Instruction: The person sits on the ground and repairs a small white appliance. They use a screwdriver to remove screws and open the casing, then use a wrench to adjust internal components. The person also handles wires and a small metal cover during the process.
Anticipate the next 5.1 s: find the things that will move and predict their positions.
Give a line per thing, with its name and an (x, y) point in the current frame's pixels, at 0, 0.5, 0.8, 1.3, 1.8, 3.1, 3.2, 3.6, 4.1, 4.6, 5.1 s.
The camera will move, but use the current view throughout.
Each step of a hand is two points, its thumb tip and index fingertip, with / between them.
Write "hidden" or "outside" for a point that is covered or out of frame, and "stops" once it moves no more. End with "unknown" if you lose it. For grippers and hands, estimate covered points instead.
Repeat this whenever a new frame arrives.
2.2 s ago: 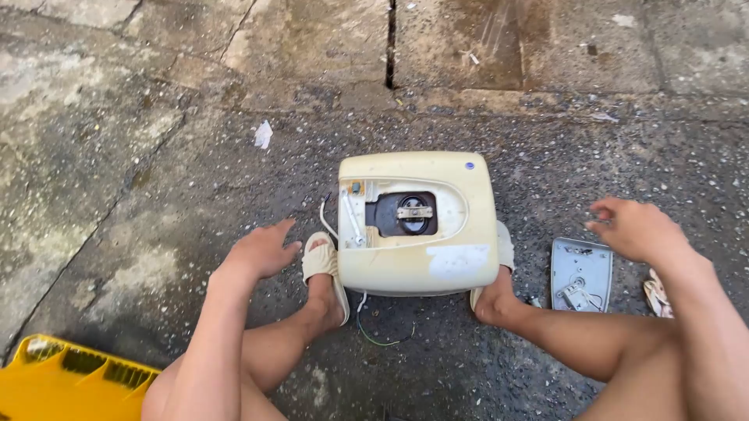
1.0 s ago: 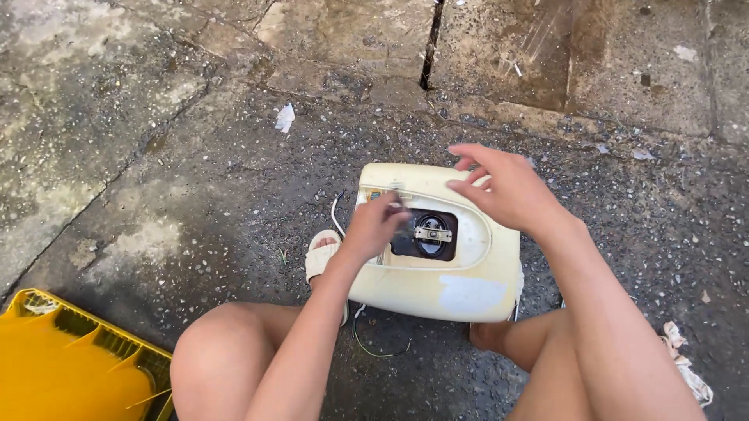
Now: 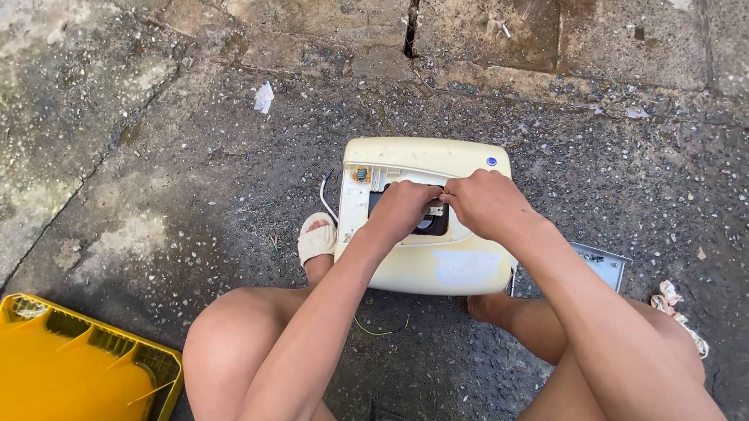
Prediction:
left hand: (432, 200)/(435, 205) (426, 212)/(427, 205) (410, 218)/(415, 201) (414, 218)/(415, 203) (418, 214)/(420, 202) stops
right hand: (454, 196)/(461, 204) (458, 197)/(465, 212) (461, 197)/(465, 206) (460, 193)/(458, 200) (451, 194)/(452, 201) (440, 199)/(456, 199) stops

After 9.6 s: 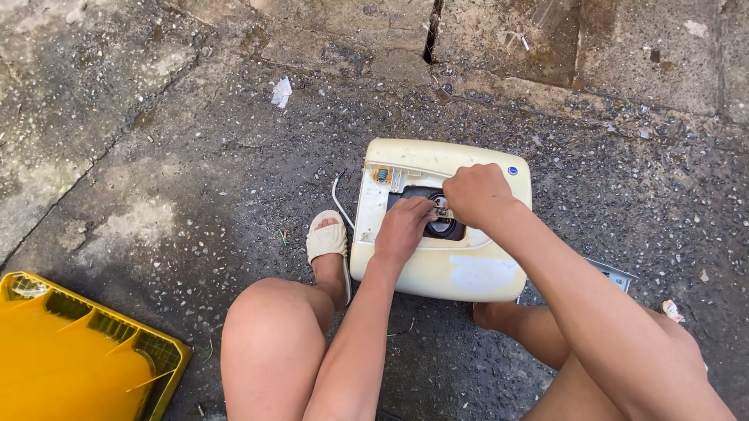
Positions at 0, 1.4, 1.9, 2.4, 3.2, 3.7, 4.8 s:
small silver wrench: (446, 207) hidden (438, 127) (426, 179) (440, 199) (447, 205) (438, 204)
long thin metal screwdriver shaft: hidden hidden (499, 272) (499, 285) (572, 191) (484, 174) (465, 151)
left hand: (434, 215)/(435, 207) (456, 211)/(461, 215) (438, 158)/(446, 161) (432, 196)/(435, 194) (434, 215)/(436, 210) (433, 207)/(441, 212) (434, 209)/(437, 208)
right hand: (452, 201)/(465, 200) (483, 202)/(488, 186) (505, 308)/(507, 302) (502, 305)/(509, 302) (614, 214)/(602, 195) (507, 157)/(492, 162) (454, 195)/(450, 193)

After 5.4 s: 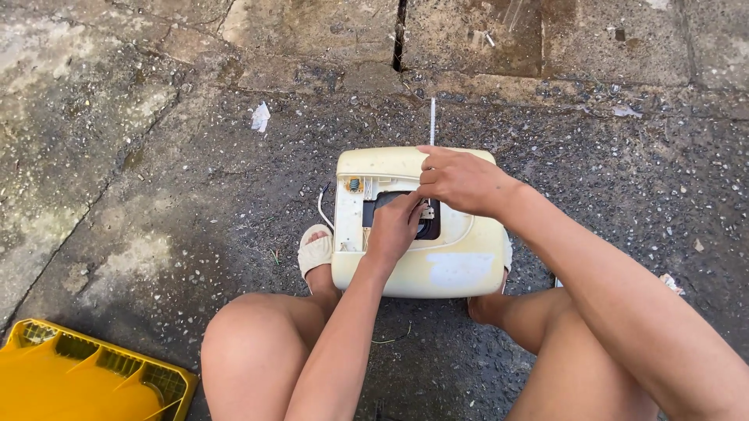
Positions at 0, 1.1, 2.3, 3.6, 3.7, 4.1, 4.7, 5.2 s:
long thin metal screwdriver shaft: (432, 143) (435, 147) (431, 144) (472, 176) (477, 178) (448, 140) (428, 139) (476, 169)
left hand: (421, 206)/(424, 197) (422, 209)/(424, 205) (422, 207)/(425, 203) (421, 212)/(420, 213) stops
right hand: (426, 184)/(432, 192) (426, 185)/(438, 196) (428, 189)/(442, 198) (441, 207)/(440, 206) (437, 209)/(437, 205) (435, 184)/(445, 195) (425, 190)/(441, 197) (437, 205)/(436, 204)

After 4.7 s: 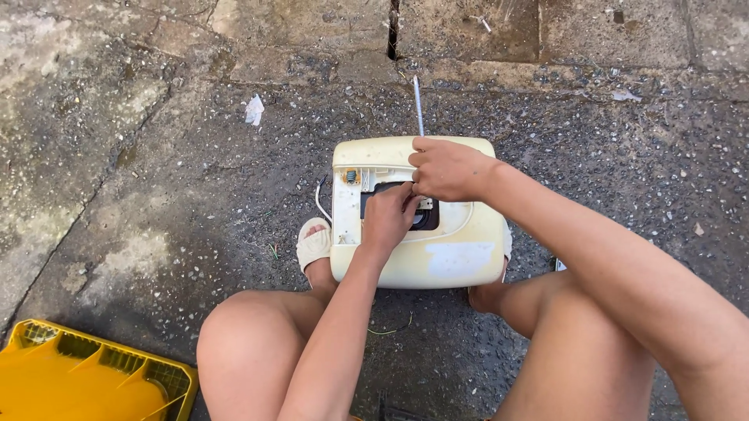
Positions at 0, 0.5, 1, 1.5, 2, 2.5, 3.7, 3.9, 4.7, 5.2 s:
small silver wrench: hidden hidden hidden hidden (447, 160) (445, 160) (447, 194) (443, 165) (424, 194) (424, 196)
long thin metal screwdriver shaft: (421, 130) (470, 159) (442, 135) (431, 135) (475, 160) (520, 185) hidden hidden (464, 138) (460, 144)
left hand: (414, 198)/(411, 203) (415, 201)/(411, 206) (419, 202)/(416, 207) (413, 207)/(412, 200) (395, 211)/(390, 204) stops
right hand: (419, 181)/(435, 188) (431, 196)/(431, 195) (431, 184)/(437, 190) (424, 188)/(436, 193) (472, 168)/(469, 170) (461, 170)/(453, 172) (457, 191)/(463, 199) (462, 166)/(461, 182) (435, 181)/(445, 191) (436, 183)/(440, 192)

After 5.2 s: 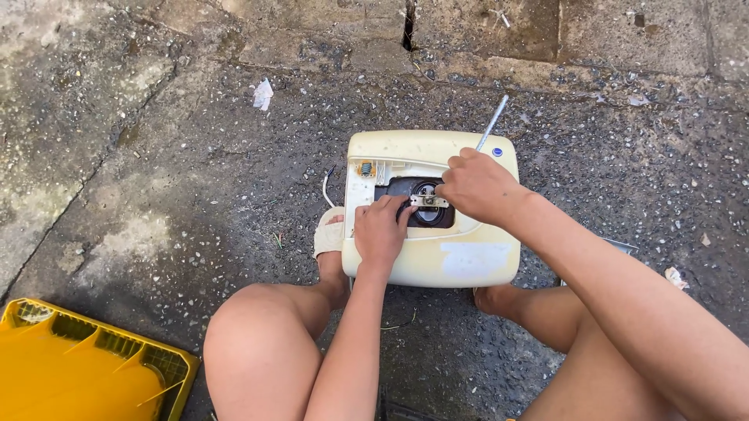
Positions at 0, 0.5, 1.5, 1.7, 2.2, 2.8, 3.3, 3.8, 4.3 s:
small silver wrench: (440, 195) (439, 196) (441, 191) (441, 197) (436, 193) (445, 188) (453, 185) (462, 182) (452, 184)
long thin metal screwdriver shaft: (481, 144) (486, 155) (494, 153) (478, 139) (476, 139) (465, 147) (462, 129) (454, 122) (441, 123)
left hand: (412, 209)/(405, 201) (412, 209)/(405, 200) (435, 204)/(432, 192) (434, 202)/(433, 194) (435, 201)/(432, 198) (437, 203)/(433, 200) (436, 202)/(430, 201) (432, 201)/(432, 201) (428, 204)/(428, 199)
right hand: (453, 183)/(456, 192) (454, 186)/(455, 196) (448, 189)/(462, 191) (443, 189)/(459, 188) (433, 179)/(448, 182) (450, 193)/(450, 194) (429, 195)/(459, 176) (433, 197)/(466, 178) (426, 203)/(456, 176)

